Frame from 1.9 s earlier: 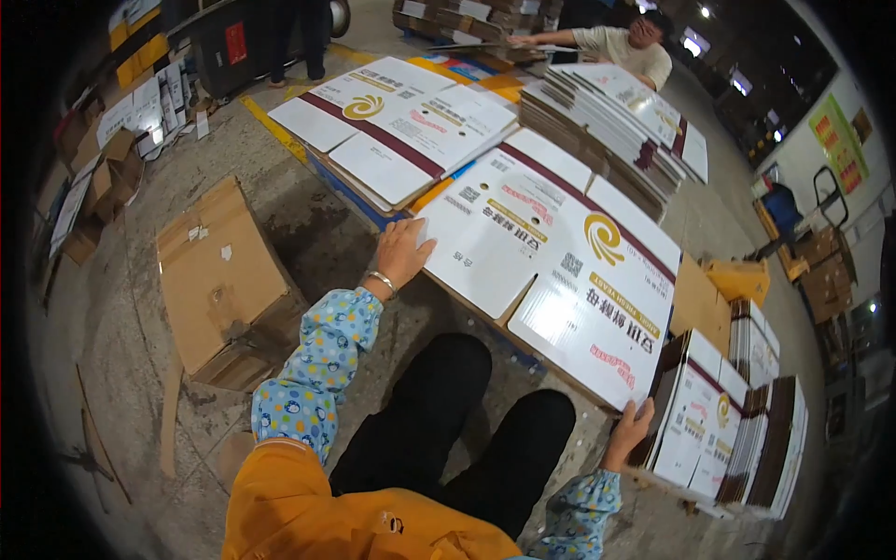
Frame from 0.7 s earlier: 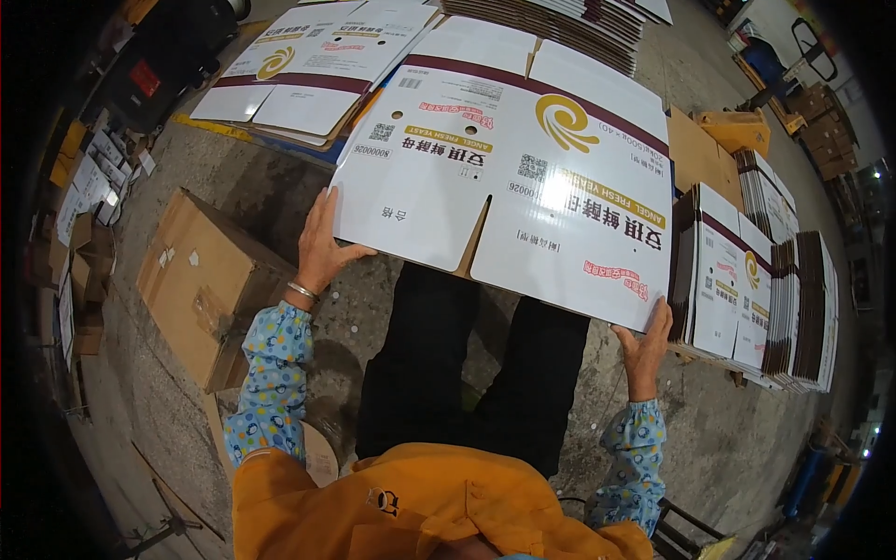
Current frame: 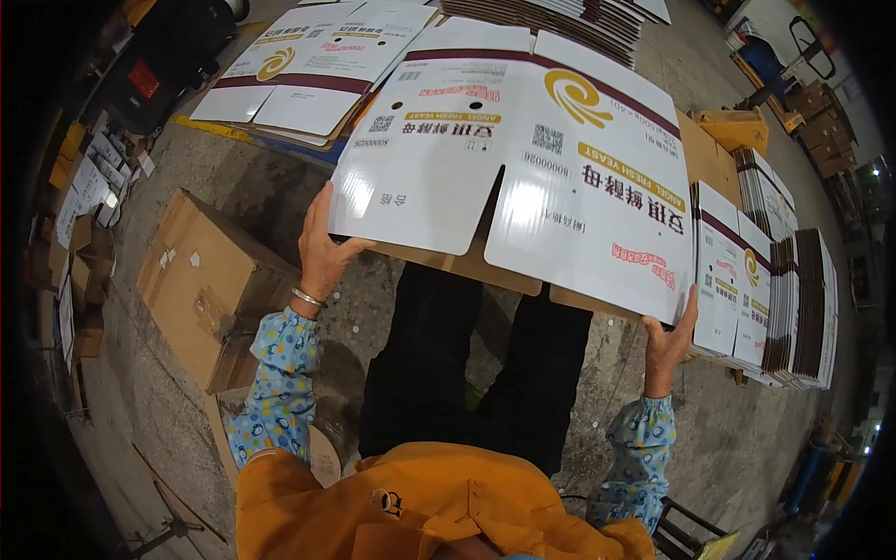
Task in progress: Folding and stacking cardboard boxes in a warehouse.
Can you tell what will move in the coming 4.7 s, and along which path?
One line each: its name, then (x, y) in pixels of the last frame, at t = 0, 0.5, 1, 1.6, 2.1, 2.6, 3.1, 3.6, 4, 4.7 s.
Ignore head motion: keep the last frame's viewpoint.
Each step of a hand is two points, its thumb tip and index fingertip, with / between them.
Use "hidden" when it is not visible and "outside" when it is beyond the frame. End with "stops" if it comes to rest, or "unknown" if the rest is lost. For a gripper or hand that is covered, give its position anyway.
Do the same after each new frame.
white printed cardboard box: (521, 147) (540, 156) (581, 149) (569, 176) (651, 155) (593, 104) (625, 108) (607, 133) (502, 38) (354, 82)
left hand: (376, 240)/(329, 183) (356, 154)/(324, 122) (350, 57)/(327, 53) (318, 61)/(321, 70) (309, 104)/(245, 13) outside (426, 93)/(424, 106) (553, 254)/(575, 251) (393, 127)/(393, 111) (321, 128)/(301, 137)
right hand: (639, 316)/(694, 288) (707, 261)/(744, 234) (783, 210)/(783, 201) (791, 212)/(788, 196) (841, 236)/(835, 219) (880, 262)/(870, 236) (719, 229)/(721, 210) (710, 270)/(729, 247) (642, 128)/(634, 118) (639, 286)/(634, 288)

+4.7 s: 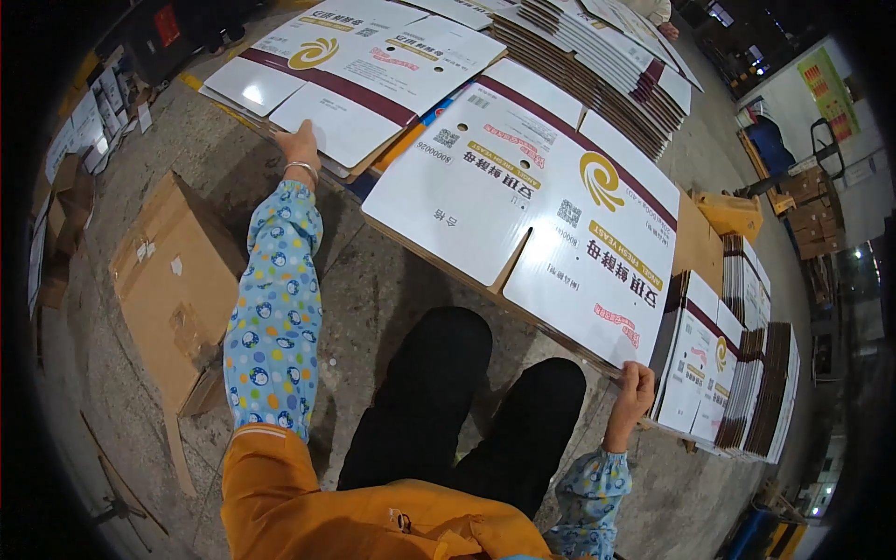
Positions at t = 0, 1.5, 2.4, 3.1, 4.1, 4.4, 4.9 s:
white printed cardboard box: (543, 203) (549, 207) (549, 226) (554, 220) (593, 226) (609, 227) (614, 251)
left hand: (310, 119)/(288, 125) (404, 203)/(389, 181) (406, 281)/(384, 205) (410, 274)/(376, 200) (428, 214)/(396, 169) (426, 194)/(398, 160) (322, 128)/(329, 107)
right hand: (635, 367)/(628, 368) (634, 357)/(650, 355) (610, 387)/(655, 365) (624, 385)/(667, 364) (707, 353)/(730, 336) (741, 339)/(750, 322) (786, 347)/(784, 334)

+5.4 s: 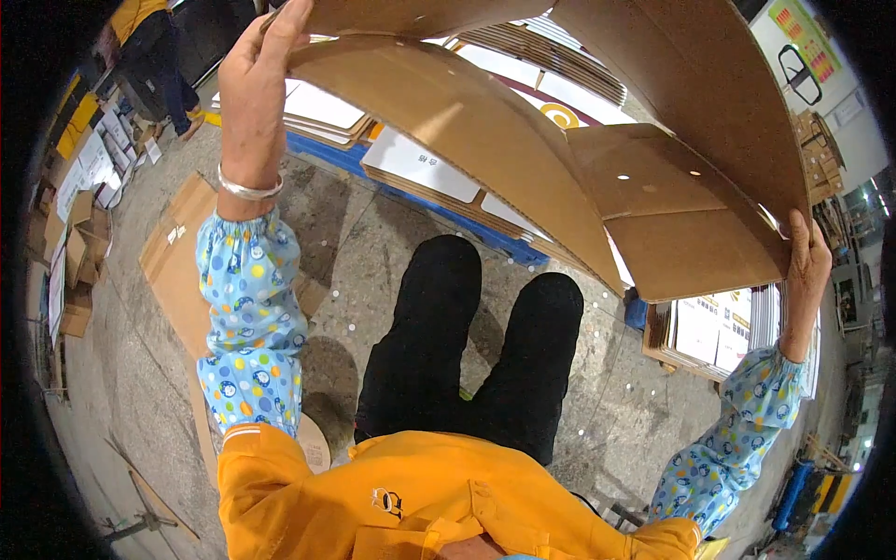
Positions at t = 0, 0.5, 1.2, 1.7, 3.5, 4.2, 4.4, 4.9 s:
white printed cardboard box: (574, 133) (580, 117) (640, 94) (644, 95) (644, 127) (618, 116) (573, 179) (655, 123)
left hand: (289, 7)/(307, 10) (271, 39)/(292, 35) outside outside (552, 178)/(548, 168) (280, 57)/(394, 53) (336, 57)/(395, 60) (352, 67)/(426, 65)
right hand: (794, 213)/(789, 211) (798, 236)/(794, 240) unknown

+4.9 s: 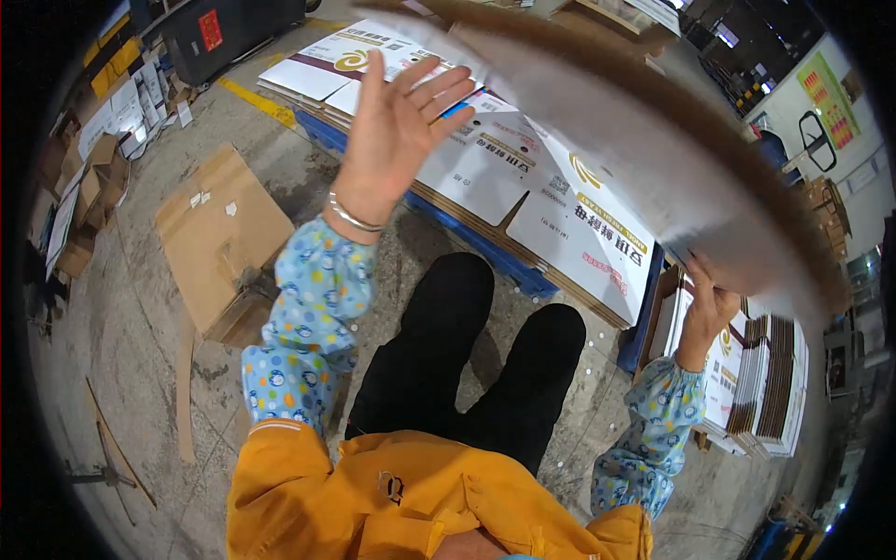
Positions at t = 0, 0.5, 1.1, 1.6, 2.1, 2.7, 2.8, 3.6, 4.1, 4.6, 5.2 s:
white printed cardboard box: (644, 147) (626, 113) (628, 106) (641, 133) (639, 150) (621, 128) (610, 117) (383, 46) (375, 76) stops
left hand: (384, 61)/(445, 72) (574, 250)/(579, 255) (554, 227)/(559, 257) (369, 99)/(349, 92) (497, 233)/(508, 250) (555, 238)/(563, 241) (551, 235)/(559, 232) (377, 93)/(366, 95) (422, 150)/(414, 138) (446, 192)/(432, 171) (416, 233)/(400, 180)
right hand: (694, 261)/(703, 252) (751, 288)/(760, 283) (761, 305)/(776, 305) (746, 304)/(738, 317) (761, 300)/(762, 302) (752, 303)/(762, 298) (751, 294)/(762, 292) (596, 208)/(592, 213) (649, 309)/(657, 316) (650, 320)/(663, 323) (610, 337)/(653, 317)

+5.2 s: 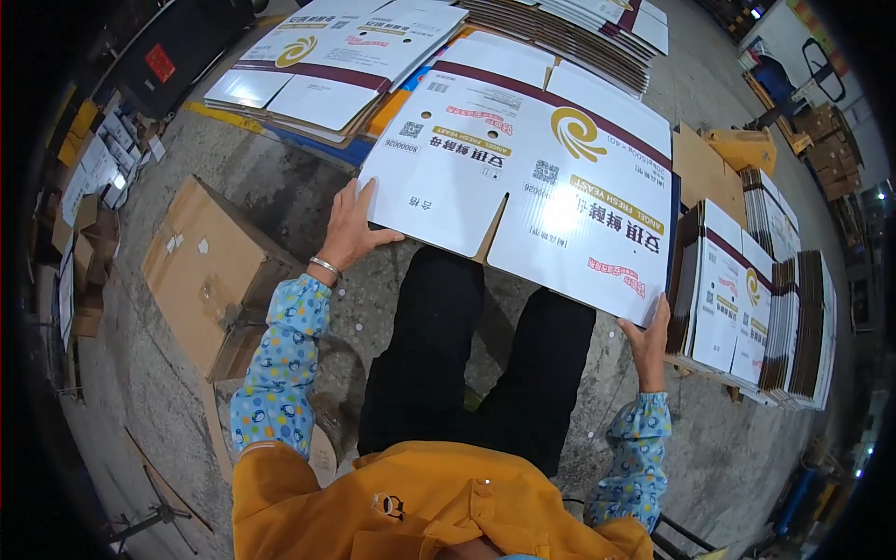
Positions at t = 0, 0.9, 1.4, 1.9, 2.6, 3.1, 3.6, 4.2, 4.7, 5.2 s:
white printed cardboard box: (521, 171) (522, 151) (499, 204) (495, 231) (476, 199) (587, 122) (610, 125) (419, 259) (465, 185) (303, 32)
left hand: (397, 237)/(369, 182) (387, 203)/(345, 160) (382, 147)/(350, 130) (379, 141)/(356, 125) (388, 249)/(360, 206) outside outside (300, 128)/(324, 118) (439, 182)/(441, 167) (360, 94)/(332, 79)
right hand: (619, 321)/(663, 295) (659, 299)/(696, 281) (702, 257)/(731, 242) (707, 249)/(730, 232) (627, 330)/(664, 303) (850, 245)/(855, 225) (872, 196)/(870, 162) (717, 364)/(708, 362) (618, 336)/(609, 329) (476, 120)/(465, 113)

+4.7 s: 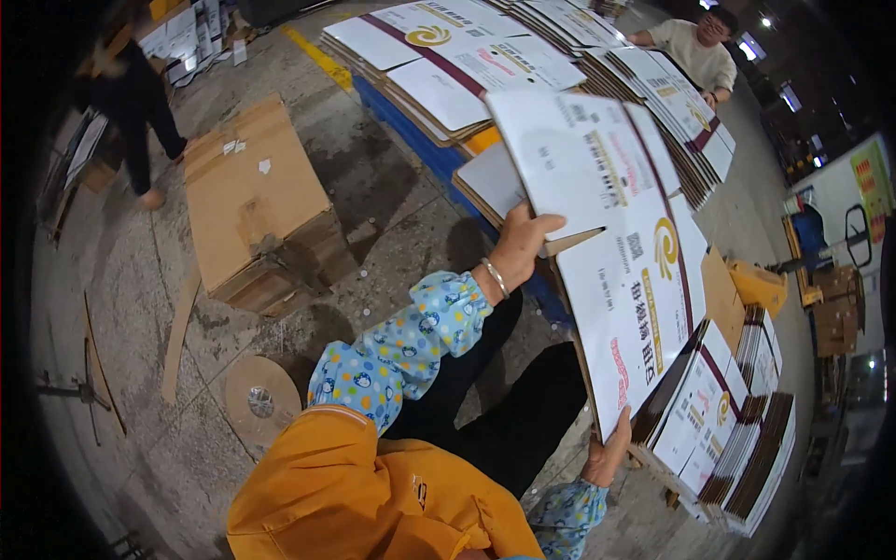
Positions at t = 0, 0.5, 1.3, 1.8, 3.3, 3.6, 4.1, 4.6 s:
white printed cardboard box: (616, 238) (587, 33) (461, 48) (505, 80) stops
white printed cardboard box: (493, 182) (493, 182) (493, 182) (595, 224) (614, 234) (636, 236) (640, 244) (649, 266)
left hand: (560, 216)/(561, 202) (562, 108)/(522, 73) (437, 118)/(418, 112) (474, 191)/(467, 167) (499, 211)/(478, 155) (548, 163)/(530, 134) (560, 133)/(531, 119) (558, 108)/(513, 118)
right hand: (630, 406)/(621, 398) (618, 182)/(604, 169) (647, 348)/(649, 344) (643, 375)/(656, 377) (667, 379)/(701, 376) (721, 355)/(733, 351) (748, 333)/(753, 328) (775, 371)/(776, 368)

